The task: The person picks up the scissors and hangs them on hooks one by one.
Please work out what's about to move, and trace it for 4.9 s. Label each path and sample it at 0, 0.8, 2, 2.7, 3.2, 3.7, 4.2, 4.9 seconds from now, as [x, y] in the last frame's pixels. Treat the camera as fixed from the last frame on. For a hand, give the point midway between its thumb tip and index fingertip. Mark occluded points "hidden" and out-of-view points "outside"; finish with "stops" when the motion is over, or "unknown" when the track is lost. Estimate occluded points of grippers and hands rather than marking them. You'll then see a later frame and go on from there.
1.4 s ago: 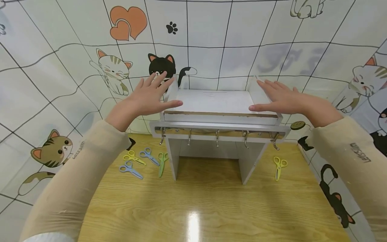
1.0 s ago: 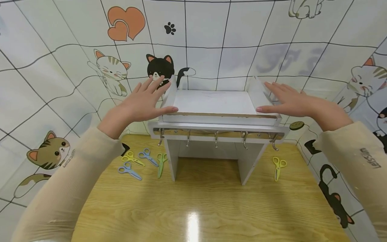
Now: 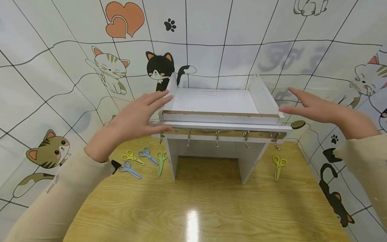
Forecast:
left hand: [174, 113] [176, 122] [172, 120] stops
right hand: [288, 96] [298, 121] [289, 149] [284, 160] [283, 163] [281, 166] [280, 171] [285, 173]

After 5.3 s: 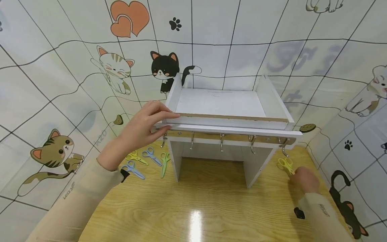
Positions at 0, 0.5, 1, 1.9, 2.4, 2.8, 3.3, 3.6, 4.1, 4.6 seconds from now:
yellow scissors: [288, 167] [301, 153] [313, 135] [317, 131] [296, 148] [290, 158] [291, 163] [288, 164] [285, 163] [275, 158]
right hand: [297, 178] [311, 163] [322, 148] [324, 144] [308, 159] [301, 165] [302, 171] [298, 171] [295, 169] [305, 154]

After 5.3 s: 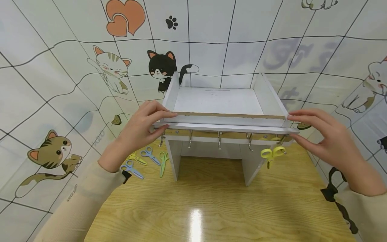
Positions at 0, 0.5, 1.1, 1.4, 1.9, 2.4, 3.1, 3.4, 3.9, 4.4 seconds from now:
blue scissors: [132, 169] [132, 169] [132, 169] [132, 169] [132, 169] [132, 169] [137, 170] [136, 169] [132, 170] [126, 163]
left hand: [174, 120] [174, 120] [170, 118] [156, 114] [149, 132] [138, 151] [133, 168] [132, 168] [129, 174] [125, 164]
right hand: [293, 127] [289, 126] [287, 127] [286, 128] [286, 126] [286, 126] [286, 126] [286, 125] stops

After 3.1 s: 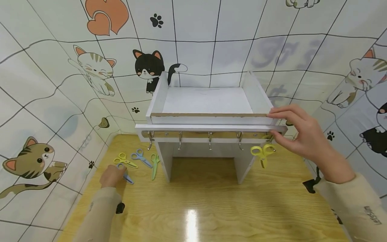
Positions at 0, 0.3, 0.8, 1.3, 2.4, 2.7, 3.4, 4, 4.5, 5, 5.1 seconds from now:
blue scissors: [125, 175] [124, 174] [120, 175] [113, 169] [108, 128] [122, 127] [183, 148] [225, 158] [240, 160] [235, 157] [234, 156]
left hand: [123, 172] [121, 172] [119, 178] [114, 168] [111, 128] [124, 128] [183, 145] [224, 157] [237, 159] [234, 158] [233, 158]

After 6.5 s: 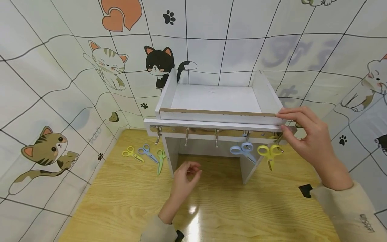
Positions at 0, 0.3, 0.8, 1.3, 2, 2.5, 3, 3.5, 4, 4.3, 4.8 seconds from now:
green scissors: [161, 160] [161, 160] [161, 160] [161, 160] [162, 158] [162, 159] [157, 153] [145, 139] [138, 121] [138, 119] [146, 119]
left hand: [202, 169] [182, 164] [162, 154] [164, 156] [161, 162] [161, 166] [156, 161] [146, 144] [138, 131] [137, 129] [146, 133]

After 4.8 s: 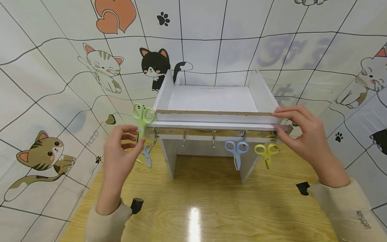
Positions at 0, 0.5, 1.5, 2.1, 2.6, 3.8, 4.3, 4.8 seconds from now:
green scissors: [142, 121] [168, 135] [202, 153] [207, 150] stops
left hand: [142, 135] [167, 148] [204, 164] [200, 166] [173, 167] [144, 154] [147, 155] [149, 157]

